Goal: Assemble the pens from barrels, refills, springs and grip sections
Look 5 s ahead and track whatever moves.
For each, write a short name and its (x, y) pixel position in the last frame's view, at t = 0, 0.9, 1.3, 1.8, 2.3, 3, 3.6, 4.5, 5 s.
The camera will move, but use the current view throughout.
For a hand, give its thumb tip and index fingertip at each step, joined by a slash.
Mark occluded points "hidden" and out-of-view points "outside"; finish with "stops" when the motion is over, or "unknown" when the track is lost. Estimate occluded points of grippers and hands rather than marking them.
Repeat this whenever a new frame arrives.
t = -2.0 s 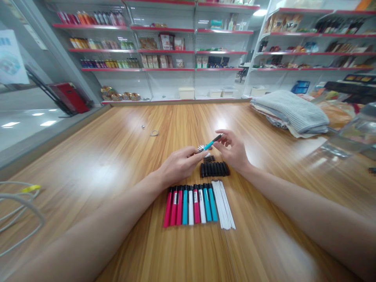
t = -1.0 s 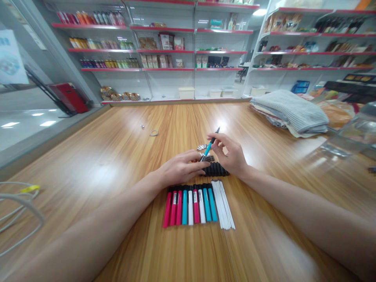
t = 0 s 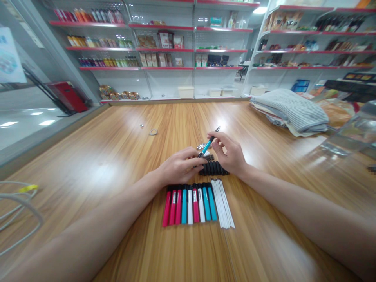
teal pen with black grip: (209, 143) (193, 141) (174, 133) (170, 146) (164, 134) (169, 142) (166, 141) (161, 140) (153, 144)
left hand: (201, 169)/(207, 163) (186, 143)/(192, 144) (178, 139)/(183, 141) (170, 145)/(171, 143) (168, 132)/(172, 137) (171, 145)/(166, 140) (161, 147)/(161, 139) (158, 149)/(160, 143) unknown
right hand: (215, 145)/(208, 134) (210, 158)/(194, 150) (208, 163)/(195, 164) (210, 160)/(199, 161) (210, 159)/(200, 160) stops

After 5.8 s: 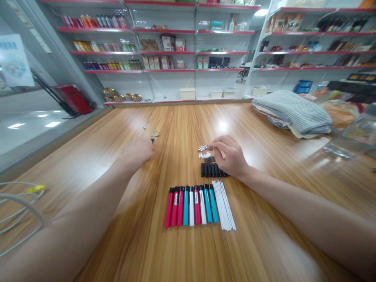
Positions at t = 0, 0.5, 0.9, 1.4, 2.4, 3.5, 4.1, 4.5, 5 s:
black grip section: (246, 164) (247, 164) (247, 164) (199, 159) (188, 152) (194, 162) (207, 157) (208, 155) (213, 146)
red pen barrel: (169, 208) (169, 208) (169, 208) (169, 208) (169, 208) (169, 208) (169, 209) (164, 208) (175, 175)
left hand: (152, 150)/(151, 149) (182, 151)/(181, 154) (177, 151)/(175, 156) (193, 165)/(200, 157) (187, 157)/(192, 148) (190, 160)/(192, 161) (182, 193)/(159, 190) (172, 193)/(156, 194) (182, 162)/(175, 166)
right hand: (216, 150)/(208, 149) (224, 144)/(224, 143) (247, 169)/(254, 170) (205, 162)/(205, 162) (215, 152)/(217, 158) (208, 172)/(204, 168) (206, 163)/(204, 157) (208, 160)/(205, 156) (215, 151)/(210, 143)

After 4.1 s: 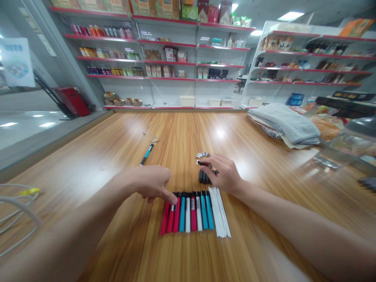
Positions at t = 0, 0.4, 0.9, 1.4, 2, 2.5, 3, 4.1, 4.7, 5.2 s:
black grip section: (204, 164) (205, 162) (210, 154) (212, 153) (221, 156) (220, 158) (220, 158) (221, 160) (227, 157) (224, 159)
red pen barrel: (165, 215) (161, 213) (172, 180) (183, 148) (176, 148) (178, 148) (178, 150) (181, 152) (185, 154) (186, 155)
left hand: (179, 198)/(157, 196) (169, 199)/(153, 199) (180, 168)/(173, 171) (179, 156)/(180, 155) (177, 154)/(177, 157) (180, 158)/(181, 157) (182, 159)/(181, 157) (184, 158)/(184, 158) (185, 160)/(185, 161) (187, 162)/(186, 162)
right hand: (203, 169)/(201, 164) (205, 167)/(203, 162) (212, 159)/(208, 150) (216, 155)/(210, 151) (213, 159)/(216, 160) (213, 161)/(214, 161) (214, 162)/(213, 161) (218, 162)/(219, 164) (221, 163)/(219, 161) (216, 162)/(216, 163)

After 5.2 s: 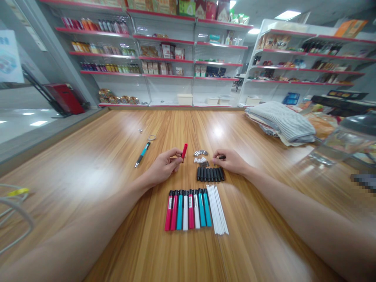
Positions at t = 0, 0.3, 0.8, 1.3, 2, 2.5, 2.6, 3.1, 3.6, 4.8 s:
black grip section: (222, 157) (219, 157) (220, 157) (219, 156) (220, 157) (220, 157) (220, 157) (220, 157) (220, 156) (209, 175)
red pen barrel: (184, 153) (184, 151) (191, 158) (186, 153) (183, 160) (176, 151) (177, 153) (176, 156) (182, 163) (181, 153)
small white pen plunger: hidden hidden hidden (180, 168) (175, 171) (171, 173) (170, 174) (179, 173) (183, 177) hidden
left hand: (184, 160)/(183, 160) (183, 158)/(186, 158) (187, 165)/(191, 164) (181, 158)/(182, 158) (184, 177)/(177, 173) (171, 167)/(170, 165) (167, 167)/(167, 165) (172, 170)/(173, 168) (183, 177)/(187, 175) (195, 167)/(181, 168)
right hand: (214, 160)/(214, 161) (212, 156)/(209, 156) (211, 155)/(209, 156) (212, 155)/(209, 157) (212, 155)/(209, 157) (212, 155)/(210, 157) (212, 155)/(210, 157) (212, 155)/(209, 157) (212, 155)/(209, 156) (197, 172)/(197, 169)

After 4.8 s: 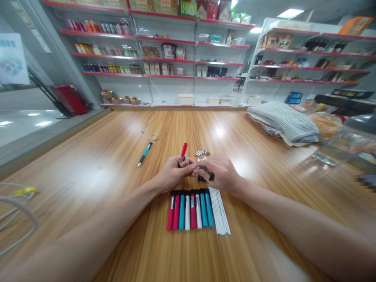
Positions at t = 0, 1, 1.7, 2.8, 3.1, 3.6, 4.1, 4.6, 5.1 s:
red pen barrel: (183, 153) hidden hidden (190, 168) (190, 168) (191, 168) (191, 170) (188, 169) (184, 168)
left hand: (196, 167)/(182, 168) (195, 169)/(199, 165) (193, 170)/(195, 169) (194, 170)/(194, 168) (194, 170)/(194, 169) (194, 171)/(196, 168) (194, 173)/(196, 170) (195, 169)/(193, 174) (194, 169)/(199, 166)

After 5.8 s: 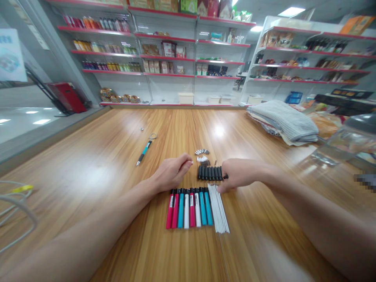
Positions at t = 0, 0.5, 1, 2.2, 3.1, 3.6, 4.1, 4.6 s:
black grip section: (225, 177) (226, 181) (230, 187) (229, 165) (211, 169) (208, 156) (204, 160) (201, 164)
white ink refill: (223, 209) (225, 212) (249, 208) (210, 156) (198, 158) (196, 160) hidden hidden
right hand: (220, 191)/(232, 186) (225, 198)/(229, 187) (239, 199)/(240, 193) (218, 156)/(219, 154) (200, 167)/(205, 155) (208, 160)/(204, 158) (206, 164)/(199, 156) (201, 167)/(199, 162)

